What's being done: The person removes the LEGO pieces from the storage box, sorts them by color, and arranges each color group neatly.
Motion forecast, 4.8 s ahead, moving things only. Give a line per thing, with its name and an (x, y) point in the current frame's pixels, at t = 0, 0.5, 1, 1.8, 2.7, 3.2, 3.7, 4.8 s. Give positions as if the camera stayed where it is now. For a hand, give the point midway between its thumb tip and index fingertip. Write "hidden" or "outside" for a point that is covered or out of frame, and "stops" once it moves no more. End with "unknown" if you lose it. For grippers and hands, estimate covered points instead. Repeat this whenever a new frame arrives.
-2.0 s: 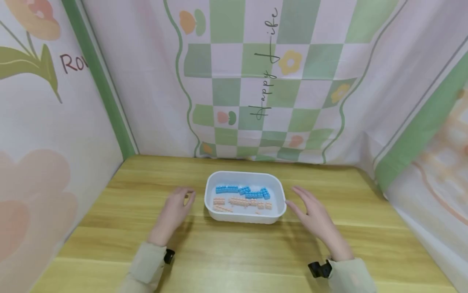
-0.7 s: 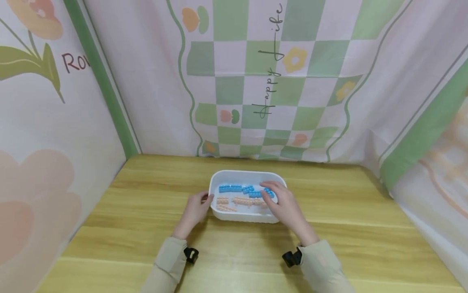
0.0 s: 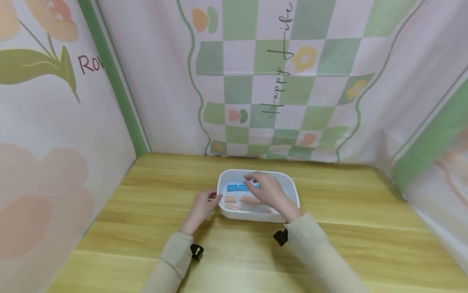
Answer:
blue LEGO brick: (233, 188) (233, 188) (233, 188) (232, 189) (231, 189) (235, 184) (240, 181) (238, 230)
right hand: (253, 181) (245, 185) (244, 188) (244, 191) (243, 190) (246, 185) (252, 183) (250, 234)

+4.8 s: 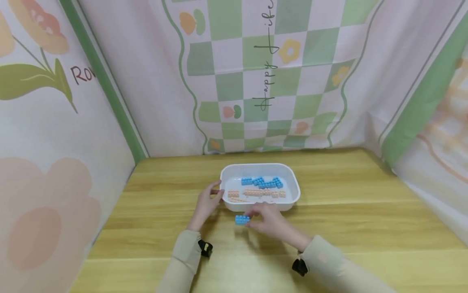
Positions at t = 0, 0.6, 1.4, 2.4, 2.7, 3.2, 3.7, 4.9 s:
blue LEGO brick: (242, 219) (239, 233) (236, 235) stops
right hand: (254, 222) (251, 234) (247, 237) (250, 221) (257, 199) (264, 179) (262, 177) (257, 181)

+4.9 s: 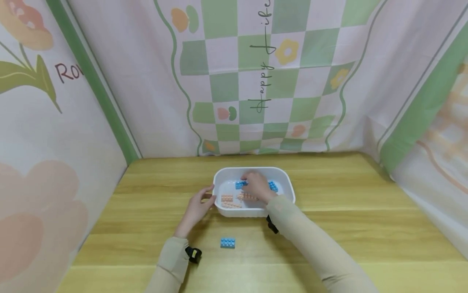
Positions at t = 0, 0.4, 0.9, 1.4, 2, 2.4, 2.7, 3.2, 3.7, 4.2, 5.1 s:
blue LEGO brick: (241, 185) (241, 186) (241, 187) (241, 185) (241, 182) (239, 199) (244, 221) (248, 239) stops
right hand: (251, 184) (251, 187) (251, 188) (252, 185) (253, 182) (252, 200) (256, 222) (261, 240) (262, 241) (261, 242) (259, 237)

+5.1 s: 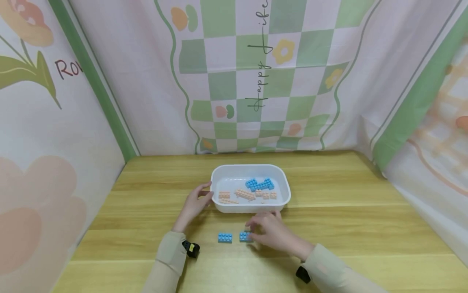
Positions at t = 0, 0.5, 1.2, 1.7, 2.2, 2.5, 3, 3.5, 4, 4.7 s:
right hand: (256, 232) (263, 201) (265, 182) (268, 181) (267, 182) (268, 184) (269, 186) stops

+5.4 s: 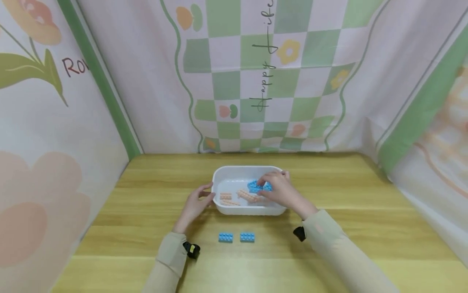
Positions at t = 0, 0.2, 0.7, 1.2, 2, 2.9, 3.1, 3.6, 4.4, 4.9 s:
blue LEGO brick: (256, 190) (257, 192) (264, 203) (268, 217) (269, 235) stops
right hand: (267, 191) (268, 195) (276, 205) (281, 219) (281, 237) (280, 239) (279, 240) (278, 239) (280, 230) (284, 212)

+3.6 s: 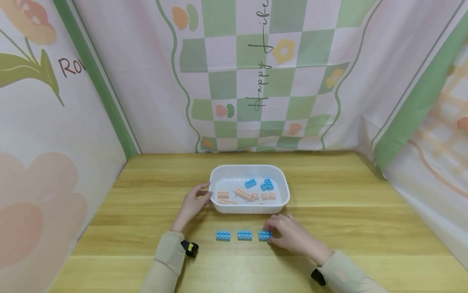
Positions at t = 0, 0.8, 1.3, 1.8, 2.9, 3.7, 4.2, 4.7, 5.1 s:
right hand: (275, 237) (276, 228) (281, 210) (272, 188) (261, 183) (260, 182) (262, 183) (262, 185) (260, 186)

